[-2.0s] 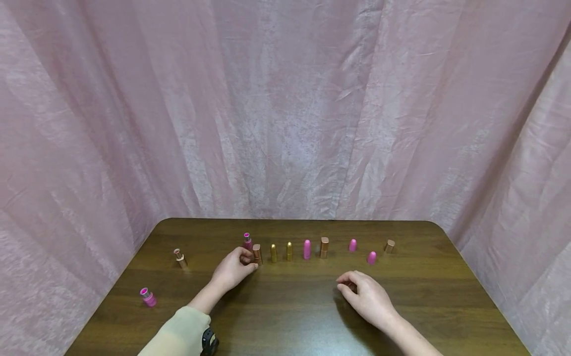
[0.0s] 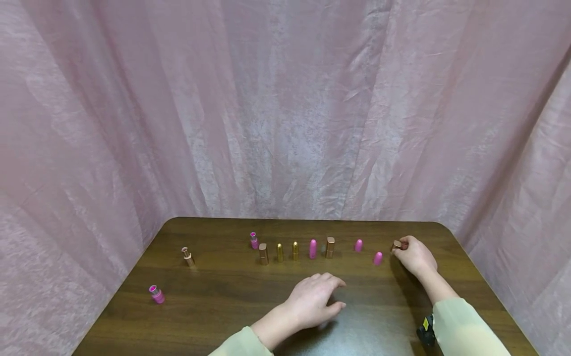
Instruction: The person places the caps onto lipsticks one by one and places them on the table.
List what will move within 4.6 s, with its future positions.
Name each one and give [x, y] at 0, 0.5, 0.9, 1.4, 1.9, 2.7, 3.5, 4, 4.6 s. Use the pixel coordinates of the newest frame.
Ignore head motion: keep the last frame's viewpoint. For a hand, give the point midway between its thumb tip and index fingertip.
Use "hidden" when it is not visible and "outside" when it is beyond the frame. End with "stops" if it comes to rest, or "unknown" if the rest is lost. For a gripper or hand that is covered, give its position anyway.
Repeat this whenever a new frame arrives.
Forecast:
rose-gold lipstick cap: [396, 246] [397, 245] [396, 245] [373, 256] [351, 270] [347, 271] stops
left hand: [341, 294] [334, 295] [324, 291] [307, 286] [304, 287] [238, 240] [183, 241] [187, 259] [196, 256]
right hand: [393, 245] [391, 247] [389, 246] [370, 254] [349, 267] [347, 270] stops

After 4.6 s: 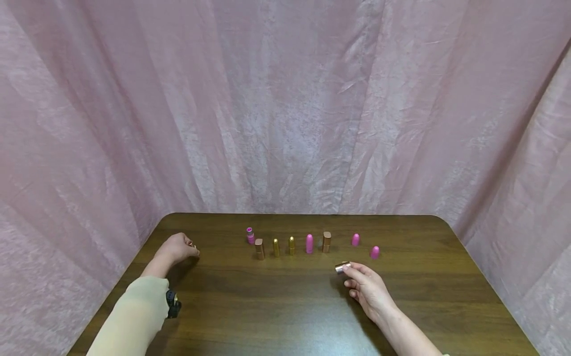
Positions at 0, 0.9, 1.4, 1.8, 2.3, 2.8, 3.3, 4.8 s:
rose-gold lipstick cap: [342, 267] [343, 268] [342, 268] [341, 269] [337, 268] [332, 270] [326, 272] [302, 276]
rose-gold lipstick tube: [192, 247] [269, 277] [274, 281] [274, 278] [287, 275] [296, 275] [301, 275] [289, 282]
left hand: [192, 252] [270, 282] [275, 287] [272, 282] [283, 279] [291, 276] [297, 276] [291, 281]
right hand: [342, 265] [343, 266] [341, 266] [341, 267] [335, 267] [331, 269] [323, 270] [306, 274]

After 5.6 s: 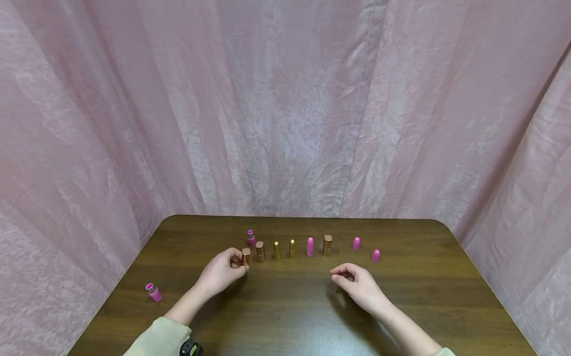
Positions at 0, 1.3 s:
right hand: [329, 273] [346, 275]

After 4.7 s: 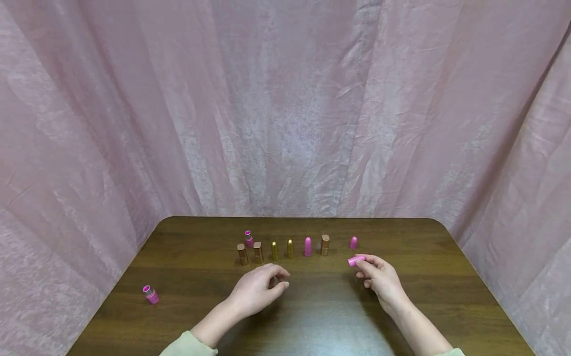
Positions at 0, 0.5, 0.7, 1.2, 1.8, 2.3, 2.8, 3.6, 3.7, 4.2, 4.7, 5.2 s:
pink lipstick cap: [356, 260] [343, 267] [343, 267] [343, 269] [343, 270] [343, 270] [342, 270] [337, 272] [336, 273] [328, 274] [323, 274] [321, 275]
pink lipstick tube: [151, 295] [151, 295] [151, 295] [151, 295] [152, 294] [154, 292] [194, 281] [266, 278] [273, 277] [294, 276] [302, 276] [304, 277]
left hand: [286, 280] [247, 272] [211, 261] [127, 271] [153, 291] [156, 294] [193, 286] [262, 281] [270, 280] [291, 278] [298, 277] [301, 278]
right hand: [351, 258] [340, 264] [340, 264] [340, 265] [340, 266] [339, 267] [339, 267] [333, 268] [332, 269] [324, 271] [319, 273] [318, 273]

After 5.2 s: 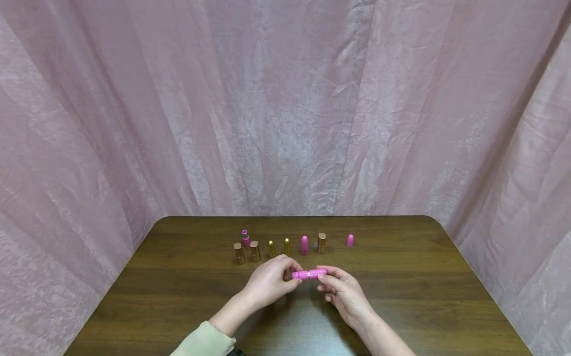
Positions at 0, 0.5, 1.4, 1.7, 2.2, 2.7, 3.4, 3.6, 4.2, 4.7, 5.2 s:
pink lipstick cap: [318, 273] [316, 274] [313, 279] [314, 278] [305, 274] [261, 264] [221, 253] stops
pink lipstick tube: [301, 275] [300, 275] [301, 282] [303, 283] [295, 281] [258, 272] [223, 261] stops
left hand: [298, 276] [299, 276] [302, 283] [301, 286] [295, 281] [258, 272] [222, 261] [221, 259] [221, 261] [210, 260] [248, 268]
right hand: [314, 272] [313, 273] [312, 278] [310, 277] [305, 274] [323, 268] [345, 263] [348, 263] [349, 264] [356, 259] [362, 248]

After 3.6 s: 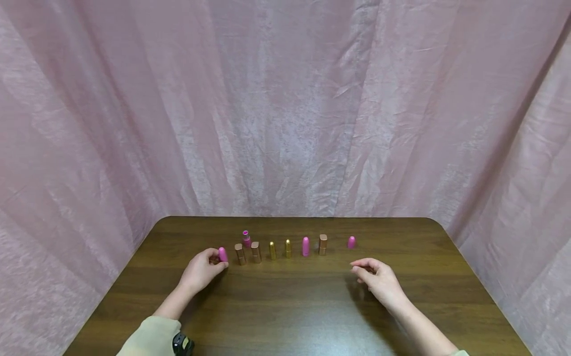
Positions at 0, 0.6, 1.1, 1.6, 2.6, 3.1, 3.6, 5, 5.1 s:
pink lipstick cap: [352, 242] [352, 242] [352, 242] [352, 242] [351, 240] [352, 240] [355, 239] [348, 262] [348, 262]
left hand: [222, 260] [222, 262] [211, 261] [249, 269] [304, 304] [305, 306] [294, 295] [239, 235] [237, 231]
right hand: [349, 265] [351, 266] [357, 261] [364, 249] [348, 239] [347, 241] [349, 240] [344, 259] [343, 259]

